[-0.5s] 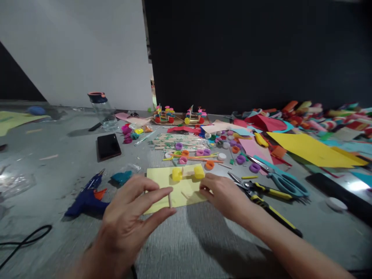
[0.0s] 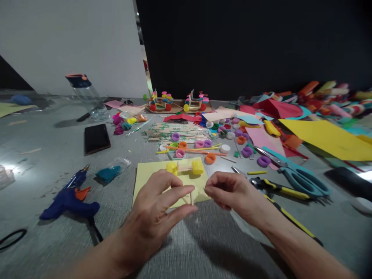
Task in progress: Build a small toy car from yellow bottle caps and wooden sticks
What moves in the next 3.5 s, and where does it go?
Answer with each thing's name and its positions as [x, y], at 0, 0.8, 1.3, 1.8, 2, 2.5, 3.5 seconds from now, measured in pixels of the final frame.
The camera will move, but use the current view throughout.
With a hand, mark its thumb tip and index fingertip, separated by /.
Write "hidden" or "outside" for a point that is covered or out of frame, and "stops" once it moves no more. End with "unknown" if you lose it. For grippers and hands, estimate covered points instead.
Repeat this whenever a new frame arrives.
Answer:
short wooden stick: [191, 198] [196, 203] [195, 205] [194, 206] [194, 206] [188, 199] [136, 216]
short wooden stick: [205, 190] [199, 203] [198, 205] [197, 206] [197, 206] [191, 198] [136, 220]
left hand: [191, 204]/[196, 189] [199, 211]/[199, 195] [195, 209]/[200, 194] [193, 209]/[200, 196] [193, 209]/[200, 197] [191, 204]/[195, 193] [138, 227]/[137, 206]
right hand: [202, 189]/[205, 197] [198, 195]/[205, 205] [197, 197]/[205, 207] [196, 197]/[204, 206] [197, 198]/[204, 207] [209, 175]/[217, 196] [193, 184]/[192, 187]

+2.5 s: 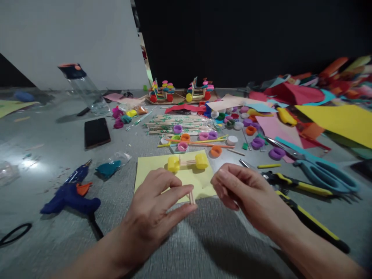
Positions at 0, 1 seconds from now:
short wooden stick: [189, 198] [118, 228]
left hand: [192, 203]/[197, 191] [123, 239]/[116, 217]
right hand: [214, 171]/[222, 194] [195, 180]/[195, 184]

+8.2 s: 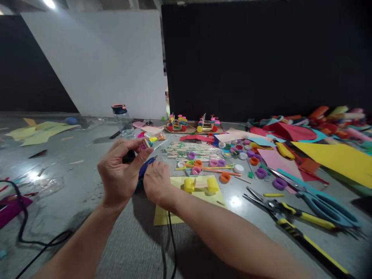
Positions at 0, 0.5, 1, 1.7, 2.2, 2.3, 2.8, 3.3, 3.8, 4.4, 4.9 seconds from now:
short wooden stick: [146, 143] [166, 166] [202, 202] [206, 204] [206, 206] [206, 206] [206, 207] [206, 208] [209, 211] [217, 206] [215, 205]
short wooden stick: [148, 143] [168, 166] [204, 202] [208, 206] [208, 207] [208, 208] [207, 209] [207, 208] [210, 212] hidden hidden
short wooden stick: [220, 203] [222, 203] [224, 203] [210, 208] [209, 210] [209, 210] [209, 210] [209, 210] [211, 213] hidden hidden
left hand: [151, 149]/[148, 141] [170, 171]/[170, 161] [203, 208]/[206, 195] [208, 211]/[208, 200] [207, 209]/[210, 202] [208, 210]/[210, 202] [206, 211]/[210, 203] [210, 215]/[208, 203] [212, 218]/[210, 207] [196, 195]/[197, 184] [193, 191]/[194, 186]
right hand: [146, 177]/[150, 171] [198, 184]/[195, 186] [226, 201]/[229, 208] [211, 204]/[218, 213] [209, 204]/[217, 214] [208, 207]/[217, 213] [209, 201]/[218, 215] [219, 190]/[226, 206] [211, 205]/[215, 215] [220, 203]/[224, 212] [222, 205]/[216, 207]

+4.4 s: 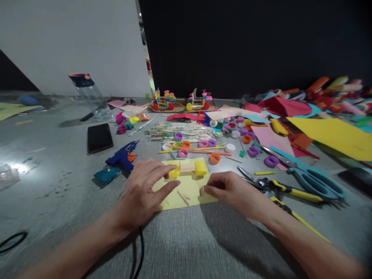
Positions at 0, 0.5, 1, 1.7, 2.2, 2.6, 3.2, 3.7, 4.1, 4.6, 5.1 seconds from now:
toy car chassis with yellow bottle cap wheels: [187, 168] [187, 168] [187, 168] [187, 168] [187, 168] [187, 168] [187, 168] [187, 168] [187, 170] [198, 190] [189, 190]
short wooden stick: [202, 191] [200, 189] [201, 191] hidden hidden [200, 190] [196, 198] [200, 185] [209, 170] [205, 176] [204, 174]
left hand: [177, 181]/[178, 168] [173, 178]/[175, 171] [173, 176]/[174, 169] [183, 199]/[182, 201] [182, 195]/[183, 196] [182, 195]/[188, 186] [190, 196]/[191, 201] [179, 186]/[179, 179] [176, 179]/[179, 159] [193, 210]/[195, 184] [188, 181]/[190, 177]
right hand: [206, 187]/[210, 196] [208, 188]/[202, 191] [211, 180]/[211, 185] [205, 193]/[204, 194] [204, 187]/[206, 192] [205, 191]/[204, 194] [196, 203]/[196, 200] [200, 185]/[203, 191] [209, 171]/[212, 177] [208, 174]/[208, 180] [208, 173]/[208, 177]

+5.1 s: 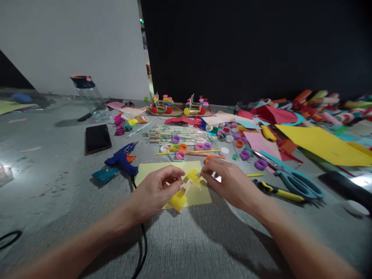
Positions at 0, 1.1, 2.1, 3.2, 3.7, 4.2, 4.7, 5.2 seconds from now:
toy car chassis with yellow bottle cap wheels: [185, 189] [193, 193] stops
short wooden stick: [199, 174] [204, 169] [195, 176] [195, 176] [199, 170] [204, 170] [211, 165] [209, 175]
left hand: [185, 181]/[186, 178] [198, 167]/[200, 159] [193, 175]/[195, 179] [193, 178]/[192, 178] [197, 166]/[198, 170] [207, 178]/[207, 173] [213, 174]/[210, 163] [212, 179]/[211, 180]
right hand: [203, 174]/[203, 178] [211, 168]/[211, 173] [200, 176]/[200, 180] [199, 178]/[200, 181] [202, 170]/[203, 174] [209, 170]/[205, 170] [221, 170]/[219, 170] [207, 181]/[208, 164]

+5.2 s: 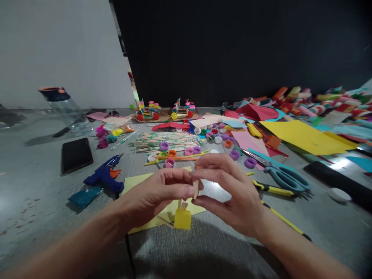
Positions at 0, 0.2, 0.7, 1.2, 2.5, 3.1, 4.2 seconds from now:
short wooden stick: [195, 188] [198, 188] [199, 182] [201, 181] [188, 183] hidden [192, 179]
left hand: [198, 193]/[199, 193] [199, 187]/[204, 181] [199, 185]/[202, 182] [201, 186]/[199, 169] [191, 165]/[203, 166] [201, 182]/[205, 166] [194, 187]/[197, 171]
right hand: [194, 194]/[193, 177] [197, 194]/[194, 183] [200, 187]/[197, 176] [199, 192]/[201, 177] [196, 183]/[191, 173] [199, 181]/[197, 186] [204, 169]/[199, 180]

